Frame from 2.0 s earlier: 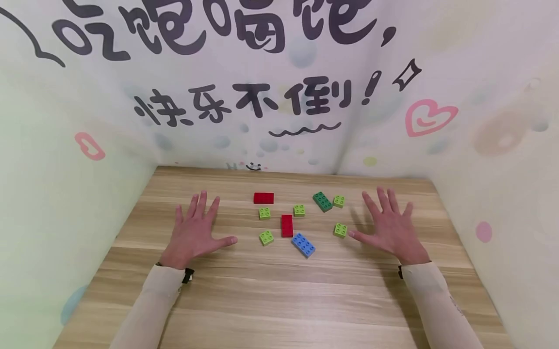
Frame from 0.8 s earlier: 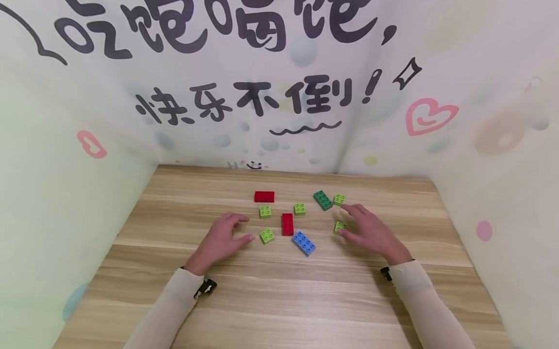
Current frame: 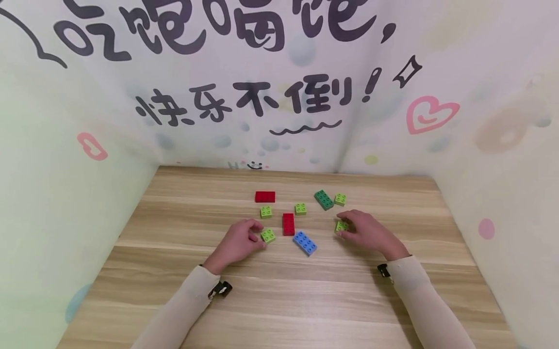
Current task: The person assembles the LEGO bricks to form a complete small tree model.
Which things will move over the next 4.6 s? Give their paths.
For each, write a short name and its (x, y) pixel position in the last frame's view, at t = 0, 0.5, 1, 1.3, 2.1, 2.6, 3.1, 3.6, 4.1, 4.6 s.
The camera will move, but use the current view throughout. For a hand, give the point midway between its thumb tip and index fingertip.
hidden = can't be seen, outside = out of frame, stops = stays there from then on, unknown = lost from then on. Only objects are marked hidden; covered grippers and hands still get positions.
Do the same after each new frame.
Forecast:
lime green square brick: (268, 236) (268, 235) (271, 240) (275, 244) (289, 256) (293, 261) (295, 265) (294, 264) hidden hidden
lime green square brick: (341, 227) (341, 226) (341, 227) (336, 224) (312, 235) (300, 251) (297, 257) stops
left hand: (264, 238) (267, 239) (269, 243) (274, 246) (287, 258) (291, 262) stops
right hand: (337, 226) (338, 227) (338, 228) (332, 226) (309, 238) (296, 253) (293, 260) stops

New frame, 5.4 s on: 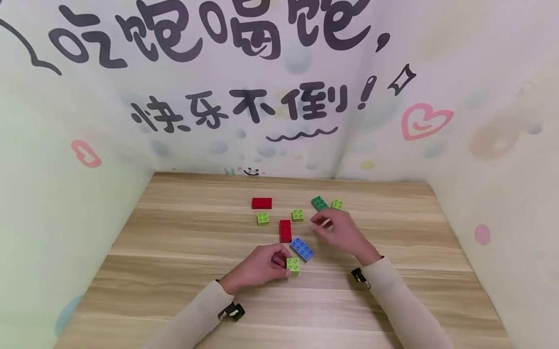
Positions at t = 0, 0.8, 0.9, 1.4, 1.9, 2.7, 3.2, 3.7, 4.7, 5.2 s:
lime green square brick: (337, 204) (337, 204) (337, 204) (336, 205) (337, 202) (319, 212) (304, 227) (294, 247) (292, 261) (293, 262)
right hand: (311, 225) (332, 198) (333, 198) (334, 202) (335, 200) (316, 211) (303, 226) (291, 247) (288, 264) (290, 266)

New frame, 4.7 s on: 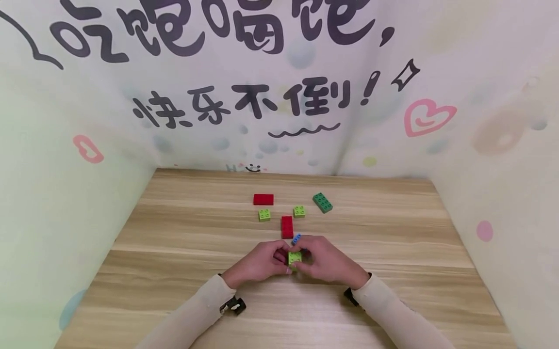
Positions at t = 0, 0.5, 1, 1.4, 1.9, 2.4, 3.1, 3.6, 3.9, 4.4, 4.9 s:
red rectangular brick: (287, 227) (287, 227) (287, 227) (287, 225) (285, 228) (283, 230) (278, 234) (277, 238) (279, 245) (280, 253) (280, 253)
left hand: (292, 263) (288, 259) (287, 231) (293, 223) (293, 230) (289, 233) (285, 233) (285, 238) (286, 244) (288, 253) (289, 254)

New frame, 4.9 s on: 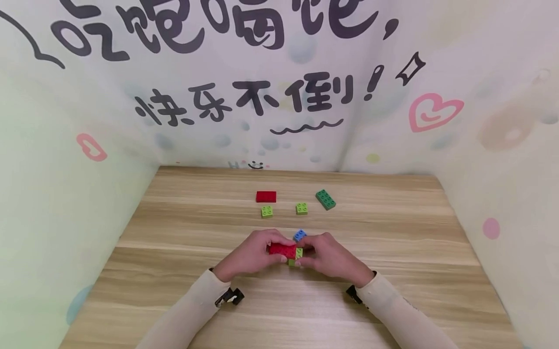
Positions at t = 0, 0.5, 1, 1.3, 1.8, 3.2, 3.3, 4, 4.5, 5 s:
blue rectangular brick: (300, 236) (300, 236) (300, 236) (300, 236) (304, 240) (310, 245) (309, 248) (309, 252) stops
left hand: (291, 252) (291, 253) (293, 253) (292, 252) (292, 252) (292, 252) (293, 252) (293, 252) (294, 252) (286, 232)
right hand: (293, 259) (293, 259) (293, 257) (298, 243) (300, 240) (304, 245) (304, 248) (296, 255) stops

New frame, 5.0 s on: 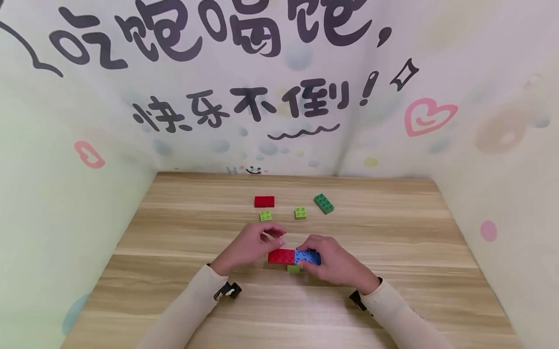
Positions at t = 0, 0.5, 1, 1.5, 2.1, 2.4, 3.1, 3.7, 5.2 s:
red rectangular brick: (264, 202) (264, 202) (264, 202) (265, 202) (262, 200) (263, 202) (280, 224) (289, 246) (287, 255)
left hand: (284, 236) (271, 207) (264, 196) (267, 200) (266, 199) (267, 201) (285, 224) (295, 246) (294, 254)

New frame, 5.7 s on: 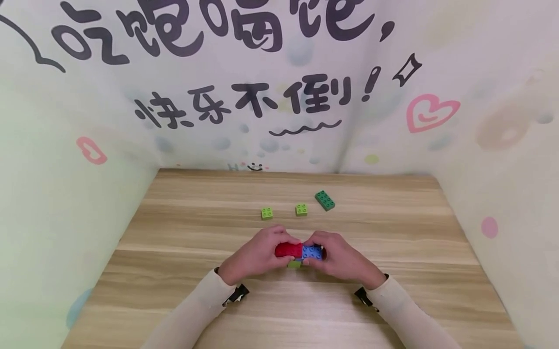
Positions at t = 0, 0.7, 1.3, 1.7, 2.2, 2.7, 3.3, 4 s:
lime green square brick: (301, 209) (301, 209) (301, 209) (301, 209) (299, 209) (300, 210) (303, 213) (312, 232)
right hand: (302, 258) (300, 257) (303, 233) (303, 217) (301, 210) (300, 210) (301, 215) (307, 235)

